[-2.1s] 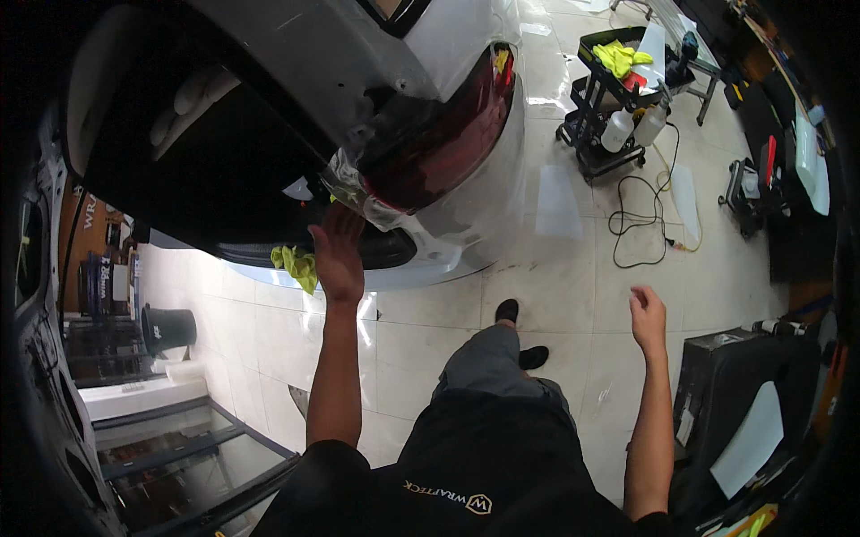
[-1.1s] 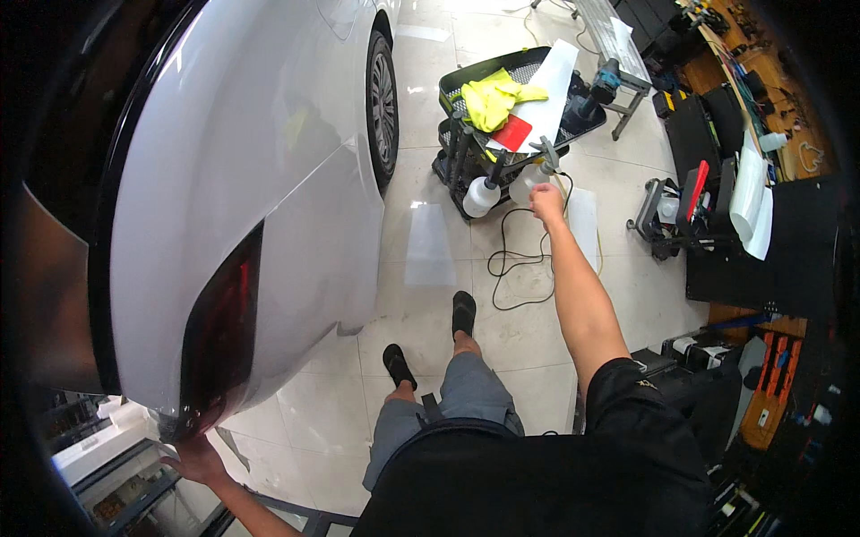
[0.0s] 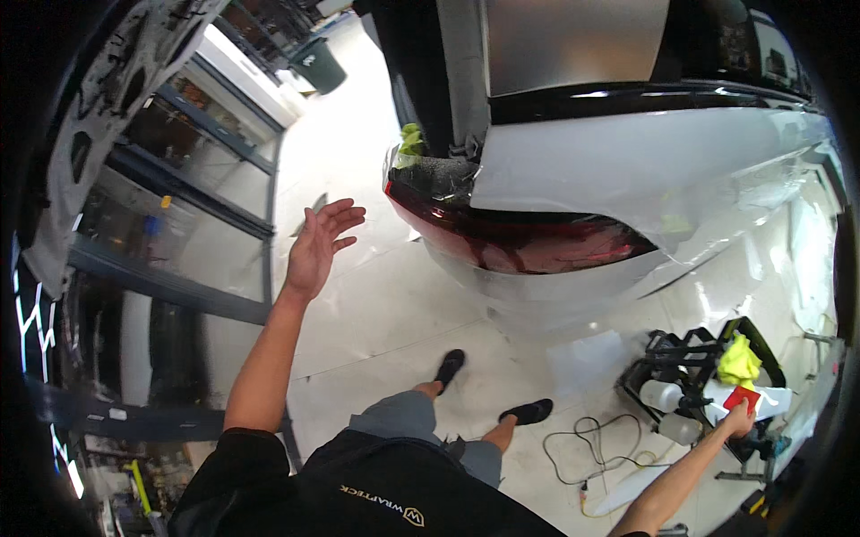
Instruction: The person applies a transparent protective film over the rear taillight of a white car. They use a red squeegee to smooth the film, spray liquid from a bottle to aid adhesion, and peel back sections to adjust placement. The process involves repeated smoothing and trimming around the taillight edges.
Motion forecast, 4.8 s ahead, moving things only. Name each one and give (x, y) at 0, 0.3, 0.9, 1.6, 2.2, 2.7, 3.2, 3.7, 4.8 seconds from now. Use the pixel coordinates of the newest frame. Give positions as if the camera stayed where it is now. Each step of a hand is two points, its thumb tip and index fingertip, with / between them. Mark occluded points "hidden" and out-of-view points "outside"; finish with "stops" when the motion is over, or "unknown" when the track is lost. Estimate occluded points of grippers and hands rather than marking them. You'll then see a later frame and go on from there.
red squeegee: (742, 400) (735, 448) (421, 232) (414, 225) (416, 223) (411, 217) (416, 225) stops
left hand: (306, 206)/(353, 203) (338, 176)/(383, 167) (393, 194)/(421, 186) (401, 190)/(417, 195) (402, 186)/(418, 191) (406, 184)/(420, 188) (390, 174)/(421, 153) (395, 194)/(422, 188) (405, 189)/(422, 194)
right hand: (746, 397)/(751, 403) (741, 455)/(753, 437) (407, 226)/(413, 229) (402, 214)/(401, 216) (403, 219)/(401, 217) (399, 215)/(400, 217) (402, 216)/(412, 221) stops

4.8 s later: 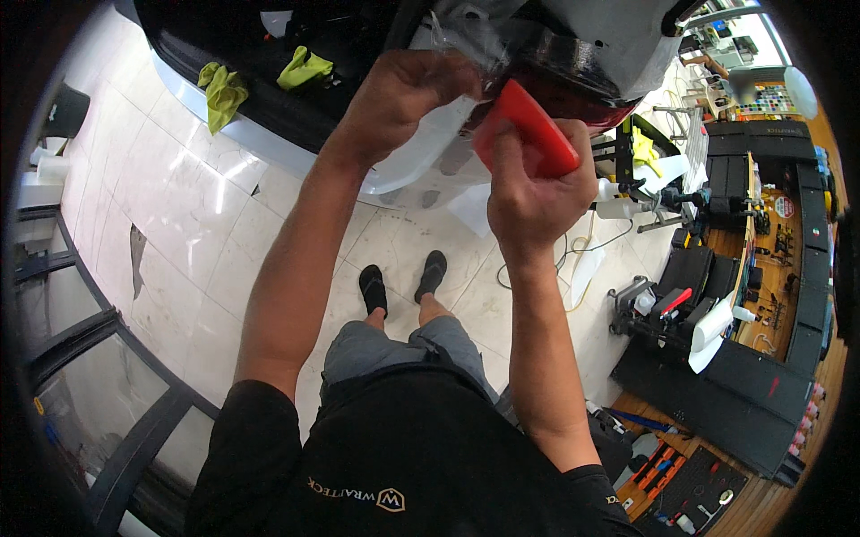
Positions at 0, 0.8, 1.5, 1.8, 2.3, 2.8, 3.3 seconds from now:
red squeegee: (527, 130) (504, 122) (540, 129) (526, 124) (501, 115) (487, 116) (484, 128)
left hand: (469, 86)/(481, 89) (467, 89)/(473, 81) (460, 84)/(474, 58) (460, 82)/(475, 56) (470, 81)/(481, 53) (462, 78)/(479, 57) (379, 104)/(390, 82)
right hand: (502, 125)/(521, 133) (483, 122)/(495, 123) (502, 133)/(519, 137) (494, 138)/(515, 139) (494, 126)/(508, 124) (483, 129)/(497, 126) (484, 141)/(496, 140)

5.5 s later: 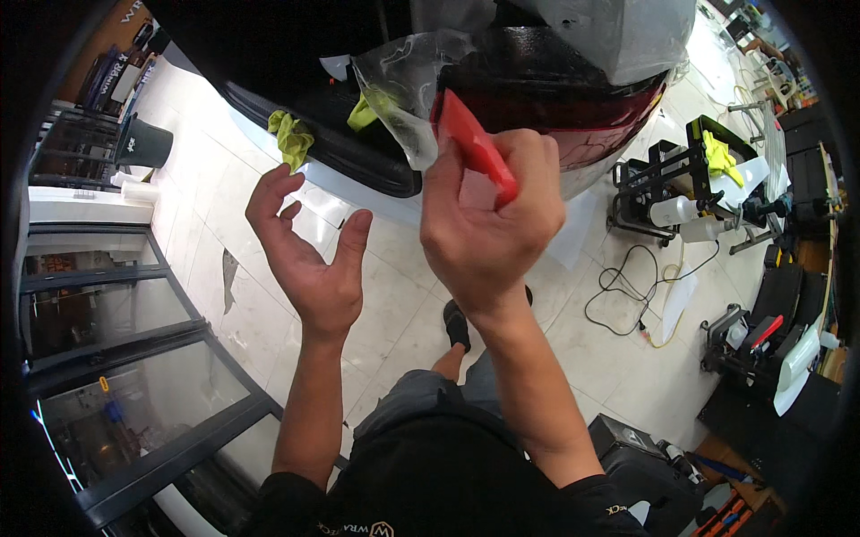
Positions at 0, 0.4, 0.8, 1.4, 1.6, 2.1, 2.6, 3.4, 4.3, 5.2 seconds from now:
red squeegee: (474, 145) (465, 125) (479, 131) (486, 464) outside (787, 467) (539, 455) stops
white spray bottle with black trigger: (675, 211) (675, 211) (675, 211) (675, 211) (675, 211) (675, 211) (675, 211) (675, 263) (611, 310) hidden
transparent protective film: (414, 86) (414, 86) (414, 86) (414, 86) (414, 86) (414, 86) (414, 86) (414, 86) (414, 86) (402, 114)
left hand: (366, 211)/(292, 174) (362, 238)/(285, 195) (357, 277)/(274, 230) (331, 275)/(290, 246) (350, 254)/(345, 236) (468, 344)/(461, 339) (490, 353)/(485, 338) (452, 317)/(447, 306) (370, 303)/(370, 297) (319, 193)/(326, 186)
right hand: (450, 163)/(464, 157) (449, 139)/(464, 141) (453, 142)/(467, 146) (454, 486)/(466, 462) outside (788, 450)/(800, 436) (693, 233)/(702, 227) (717, 249)/(726, 235) (665, 275)/(676, 260) (708, 219)/(726, 194)

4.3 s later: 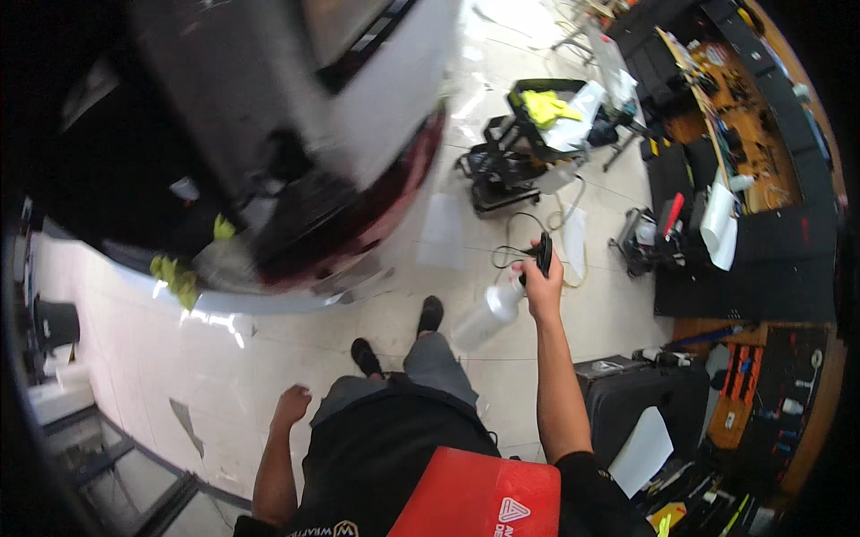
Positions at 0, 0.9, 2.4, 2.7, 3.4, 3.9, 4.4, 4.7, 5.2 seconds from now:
red squeegee: (481, 497) (481, 497) (344, 274) (379, 242) (341, 269) (521, 331) (547, 231) (572, 182) (561, 144)
white spray bottle with black trigger: (494, 307) hidden (526, 183) stops
transparent protective film: (239, 262) (246, 272) (229, 259) (231, 264) (243, 257) (223, 249) stops
left hand: (305, 397)/(303, 392) (220, 337)/(222, 326) (265, 284)/(267, 266) (264, 292)/(264, 257) (222, 310)/(218, 236) (370, 411)/(364, 412) (470, 300)/(482, 307) (510, 257)/(505, 270) (556, 255)/(522, 264)
right hand: (522, 260)/(528, 242) (533, 205)/(547, 167) (294, 296)/(280, 289) (303, 296)/(295, 289) (332, 317)/(333, 308) (548, 328)/(545, 316) (582, 213)/(576, 209) (605, 162)/(602, 155) (585, 132)/(578, 127)

